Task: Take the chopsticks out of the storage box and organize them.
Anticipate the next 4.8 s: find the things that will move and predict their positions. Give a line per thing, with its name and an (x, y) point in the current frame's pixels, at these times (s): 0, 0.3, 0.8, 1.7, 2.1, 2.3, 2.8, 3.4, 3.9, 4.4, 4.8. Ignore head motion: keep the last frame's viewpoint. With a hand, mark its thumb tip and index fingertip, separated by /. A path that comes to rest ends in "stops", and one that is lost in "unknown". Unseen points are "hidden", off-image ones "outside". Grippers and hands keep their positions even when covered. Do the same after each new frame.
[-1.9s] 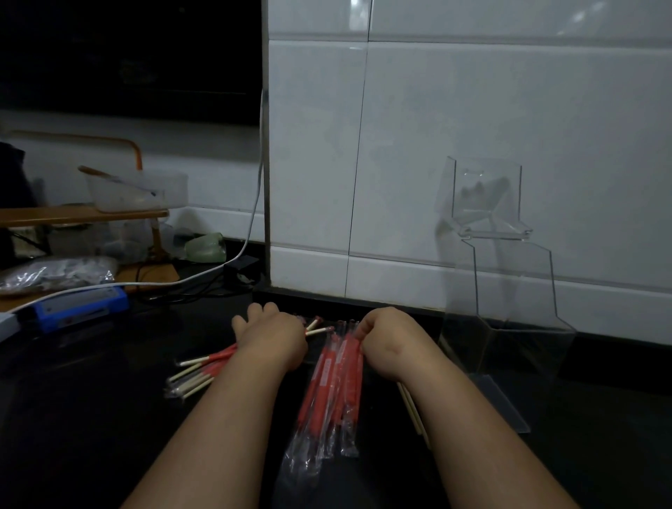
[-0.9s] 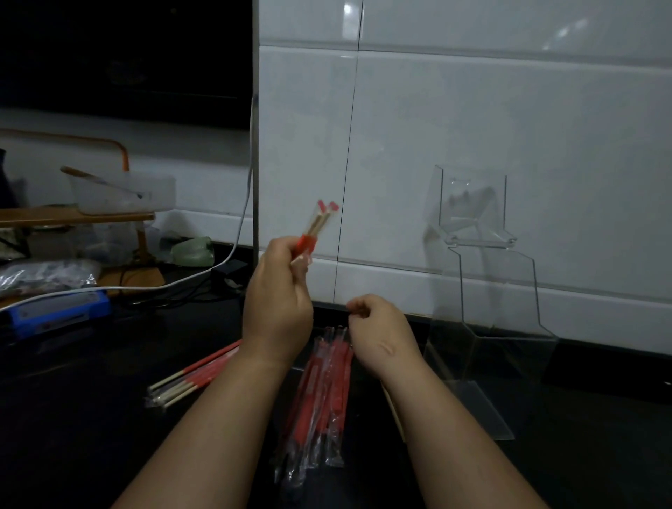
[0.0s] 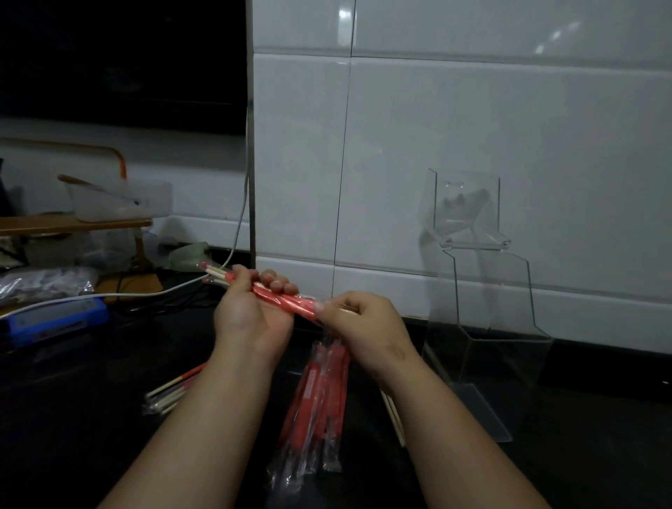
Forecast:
bunch of red plastic chopstick wrappers: (271, 296) (274, 303) (298, 312) (310, 301) (317, 325) (308, 320) (308, 321) (303, 317) stops
bunch of bamboo chopsticks: (273, 296) (276, 303) (298, 312) (316, 282) (343, 307) (344, 299) (380, 282) (483, 249) (388, 370) (390, 393) hidden
left hand: (245, 261)/(258, 270) (240, 255)/(253, 272) (256, 258)/(280, 284) (334, 292)/(326, 310) (350, 305)/(334, 325) (336, 304)/(317, 318) (338, 302)/(317, 320) (318, 303)/(308, 320) (310, 294)/(303, 311) (315, 289)/(309, 309) (317, 292)/(309, 312)
right hand: (314, 302)/(319, 315) (313, 315)/(319, 332) (363, 275)/(346, 286) (379, 259)/(362, 267) (386, 250)/(364, 272) (400, 246)/(374, 267) (421, 236)/(391, 262) (481, 224)/(437, 249) (373, 359)/(384, 331) (375, 376)/(380, 341) (359, 374)/(358, 355)

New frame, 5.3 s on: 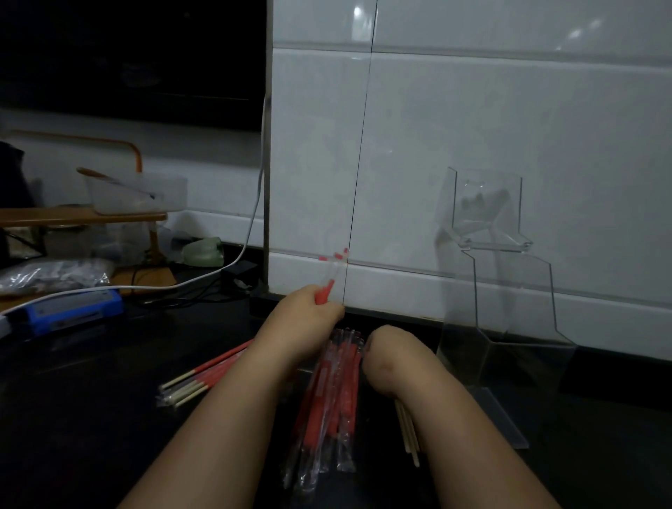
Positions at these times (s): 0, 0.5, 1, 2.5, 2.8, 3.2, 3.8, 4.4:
bunch of red plastic chopstick wrappers: (316, 304) (286, 301) (285, 305) (293, 299) (290, 303) (294, 305) (338, 290) (334, 332)
pile of empty red plastic wrappers: (332, 401) (360, 404) (356, 405) (347, 405) stops
left hand: (336, 304)/(331, 316) (285, 266)/(290, 280) (281, 266)/(285, 278) (286, 266)/(294, 281) (274, 265)/(285, 278) (280, 263)/(289, 280) (332, 279)/(345, 283) (338, 318)/(339, 323)
right hand: (368, 362)/(367, 363) (347, 312)/(341, 333) (366, 393)/(367, 371) (312, 337)/(311, 343) (318, 343)/(319, 356) (312, 321)/(316, 353) (340, 328)/(335, 337) (377, 293)/(367, 299)

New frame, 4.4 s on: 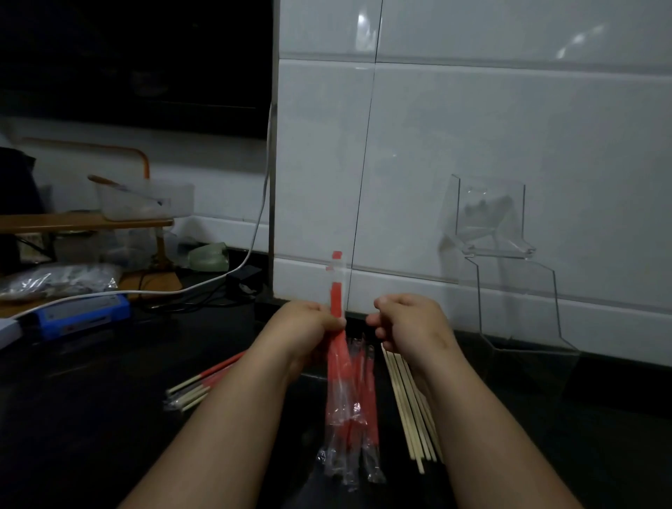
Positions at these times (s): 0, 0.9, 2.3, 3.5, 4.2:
bunch of red plastic chopstick wrappers: (338, 338) (335, 401) hidden hidden hidden
bunch of red plastic chopstick wrappers: (223, 370) (223, 370) (232, 366) (299, 302) (323, 290)
bunch of bamboo chopsticks: (218, 375) (218, 375) (232, 366) (300, 301) (321, 288)
pile of empty red plastic wrappers: (353, 416) (345, 410) (339, 402) stops
left hand: (342, 324)/(344, 329) (328, 364)/(330, 359) (275, 340)/(274, 331) (258, 264)/(272, 271) (304, 264)/(321, 277)
right hand: (381, 299)/(371, 304) (361, 385)/(366, 386) (373, 353)/(366, 358) (329, 313)/(335, 339) (383, 280)/(356, 274)

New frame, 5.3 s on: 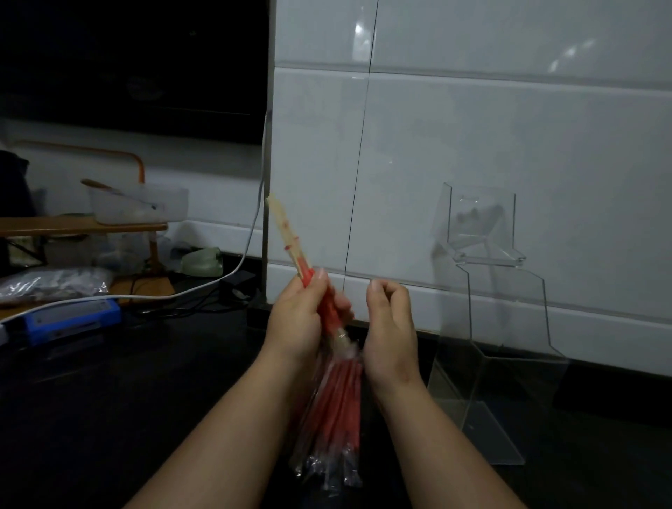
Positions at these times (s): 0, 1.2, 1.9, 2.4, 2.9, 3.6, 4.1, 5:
bunch of red plastic chopstick wrappers: (317, 292) (338, 312) (337, 308) (320, 309) (302, 313) (307, 298) (334, 314) (330, 302)
bunch of bamboo chopsticks: (306, 271) (372, 298) (413, 283) (469, 283) (509, 280) (417, 322) (439, 300) (456, 286)
left hand: (322, 271)/(337, 290) (348, 311)/(324, 322) (342, 301)/(317, 323) (317, 307)/(309, 323) (303, 334)/(300, 319) (336, 299)/(326, 304) (349, 306)/(365, 329) (365, 307)/(375, 306)
right hand: (374, 281)/(365, 285) (453, 250)/(420, 262) (482, 238)/(448, 256) (537, 247)/(490, 252) (570, 243)/(522, 250) (428, 249)/(425, 295) (471, 241)/(438, 290) (452, 247)/(418, 277)

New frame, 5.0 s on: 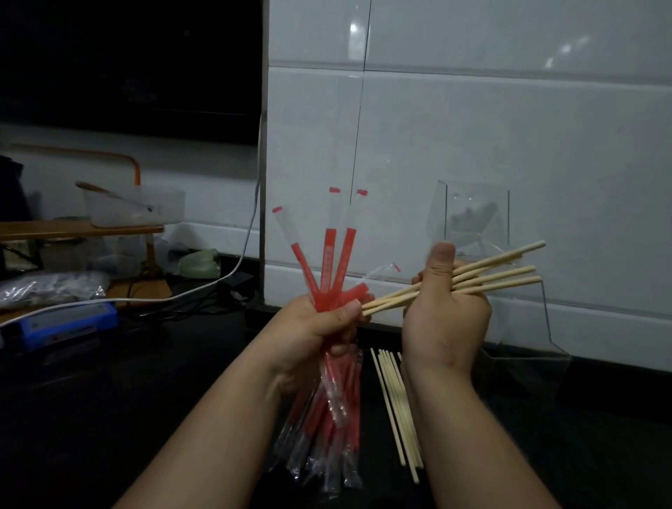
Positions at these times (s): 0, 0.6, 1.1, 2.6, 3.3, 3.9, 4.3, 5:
bunch of red plastic chopstick wrappers: (328, 302) (299, 290) (309, 305) (293, 300) (300, 306) (291, 318) (308, 315) (318, 391)
bunch of bamboo chopsticks: (454, 284) (405, 265) (401, 274) (396, 422) hidden hidden hidden hidden
left hand: (363, 307)/(373, 306) (331, 284)/(333, 281) (335, 299)/(342, 305) (314, 294)/(325, 299) (305, 287)/(332, 299) (286, 270)/(300, 298) (309, 294)/(315, 286) (333, 357)/(310, 316)
right hand: (449, 244)/(416, 276) (365, 265)/(367, 267) (386, 262)/(379, 274) (376, 388)/(374, 383) (312, 320)/(307, 352) (325, 369)/(323, 380) (321, 350)/(324, 369) (344, 375)/(356, 387)

